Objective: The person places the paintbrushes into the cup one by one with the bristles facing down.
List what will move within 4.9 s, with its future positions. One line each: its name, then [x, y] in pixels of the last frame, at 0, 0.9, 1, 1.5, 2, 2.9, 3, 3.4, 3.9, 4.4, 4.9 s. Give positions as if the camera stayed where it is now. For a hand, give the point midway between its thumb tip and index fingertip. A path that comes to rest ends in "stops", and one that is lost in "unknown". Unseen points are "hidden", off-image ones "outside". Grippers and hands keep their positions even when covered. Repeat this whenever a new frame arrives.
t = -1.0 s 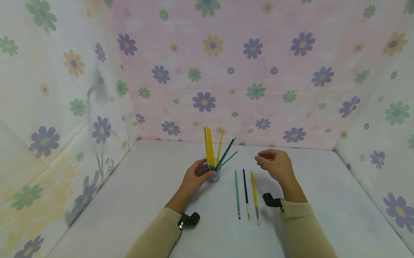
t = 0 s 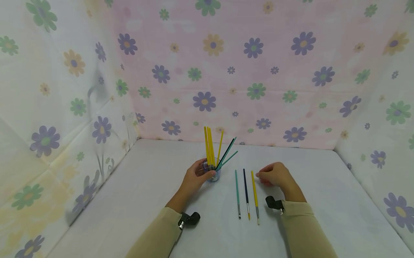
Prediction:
yellow paintbrush: [256, 196] [255, 196] [254, 196] [254, 196] [255, 195] [254, 188] [254, 187] [255, 184] [254, 179] [254, 170] [253, 158]
right hand: [254, 175] [249, 182] [248, 182] [248, 183] [249, 181] [250, 170] [250, 169] [251, 165] [252, 159] [254, 150] [255, 144]

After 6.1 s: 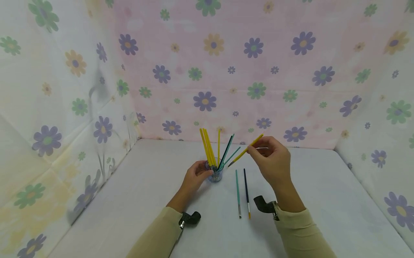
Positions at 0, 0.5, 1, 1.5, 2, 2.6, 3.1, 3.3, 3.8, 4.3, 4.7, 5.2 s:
yellow paintbrush: [245, 152] [239, 154] [232, 159] stops
dark blue paintbrush: [247, 194] [247, 194] [247, 194] [247, 194] [247, 194] [247, 194] [247, 194] [247, 194] [247, 193] [247, 193] [248, 192] [248, 182]
right hand: [246, 145] [240, 150] [232, 155] [230, 157] [231, 157] [234, 160] [237, 167] [238, 170] [239, 178] [241, 181] [242, 177] [244, 162]

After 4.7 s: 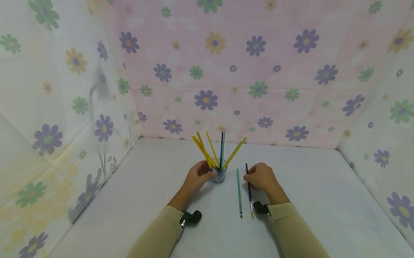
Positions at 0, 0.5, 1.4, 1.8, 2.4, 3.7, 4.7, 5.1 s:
dark blue paintbrush: [250, 191] [249, 181] [245, 169] [246, 158] [244, 154] [234, 163] [232, 160] [229, 162]
right hand: [243, 177] [245, 162] [247, 152] [250, 146] [247, 145] [238, 152] [235, 152] [231, 157]

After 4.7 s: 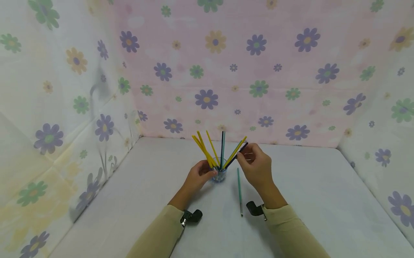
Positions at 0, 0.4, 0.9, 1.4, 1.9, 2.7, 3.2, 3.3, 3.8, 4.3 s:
teal paintbrush: [240, 192] [240, 192] [240, 192] [240, 192] [240, 192] [241, 192] [246, 189] [248, 186] [248, 179] [247, 161]
right hand: [236, 151] [232, 157] [231, 160] [234, 160] [236, 170] [234, 185] [238, 180] [240, 177] [245, 164] [246, 153]

